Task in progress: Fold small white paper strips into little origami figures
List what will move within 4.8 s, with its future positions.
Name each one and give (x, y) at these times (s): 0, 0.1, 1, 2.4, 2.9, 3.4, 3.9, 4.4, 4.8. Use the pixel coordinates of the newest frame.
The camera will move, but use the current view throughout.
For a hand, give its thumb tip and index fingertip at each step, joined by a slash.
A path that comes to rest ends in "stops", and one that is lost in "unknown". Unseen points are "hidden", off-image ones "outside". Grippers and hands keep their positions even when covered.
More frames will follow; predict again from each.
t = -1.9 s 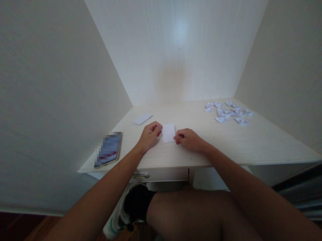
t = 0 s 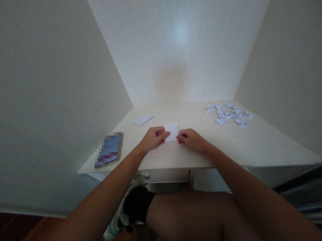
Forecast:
left hand: (169, 134)/(169, 135) (169, 134)/(169, 134) (167, 131)/(167, 131) (169, 133)/(171, 131) (170, 131)/(173, 128) stops
right hand: (174, 139)/(176, 138) (174, 140)/(176, 140) (176, 141)/(172, 138) (177, 136)/(176, 138) (178, 132)/(178, 134) (179, 130)/(178, 133) (178, 130)/(177, 129) (176, 135)/(175, 128) (177, 132)/(176, 128)

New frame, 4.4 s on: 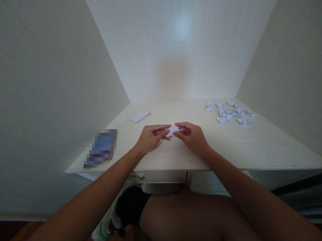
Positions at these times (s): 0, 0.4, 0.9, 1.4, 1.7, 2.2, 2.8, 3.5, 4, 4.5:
small white paper sheet: (172, 131) (172, 131) (173, 132) (172, 133) (173, 132) (172, 134) (172, 135) (173, 136) stops
left hand: (172, 131)/(171, 127) (172, 132)/(172, 127) (172, 132)/(172, 127) (173, 132)/(172, 128) (173, 132)/(172, 128) (173, 134)/(172, 130) (171, 133)/(170, 131) (172, 136)/(171, 133) (171, 136)/(171, 134) (171, 136)/(172, 136)
right hand: (174, 133)/(174, 126) (175, 130)/(174, 127) (175, 130)/(177, 132) (176, 128)/(178, 131) (176, 129)/(176, 126) (175, 131)/(174, 130) (175, 131)/(173, 130) (175, 132)/(172, 132) (175, 133)/(172, 134) (175, 134)/(173, 136)

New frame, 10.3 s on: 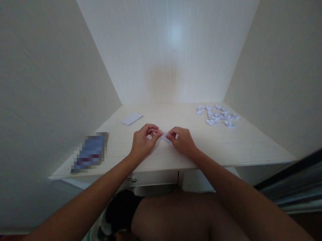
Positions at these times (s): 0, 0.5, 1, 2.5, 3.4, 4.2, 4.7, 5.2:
small white paper sheet: (165, 136) (165, 135) (165, 135) (166, 137) (168, 136) (175, 131) (171, 132) (177, 131)
left hand: (162, 133)/(158, 130) (162, 133)/(160, 129) (162, 133)/(160, 131) (165, 135)/(164, 139) (168, 139)/(166, 139) (172, 144)/(170, 142) (171, 138)/(169, 136) (173, 142)/(172, 138)
right hand: (167, 136)/(167, 138) (168, 135)/(168, 138) (168, 134)/(168, 136) (168, 132)/(167, 136) (170, 131)/(170, 135) (174, 126)/(175, 126) (171, 127)/(172, 126) (176, 124)/(178, 122)

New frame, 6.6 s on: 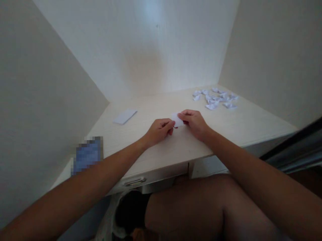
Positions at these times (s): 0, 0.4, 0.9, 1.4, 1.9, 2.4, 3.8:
left hand: (177, 124)/(175, 129) (176, 125)/(174, 134) (173, 125)/(171, 134) (171, 123)/(172, 133) (171, 119)/(169, 130) (174, 122)/(173, 120) (170, 119)/(171, 112)
right hand: (178, 111)/(177, 109) (176, 117)/(180, 120) (175, 119)/(178, 121) (173, 117)/(177, 120) (172, 114)/(176, 119) (175, 117)/(180, 122) (175, 115)/(176, 120)

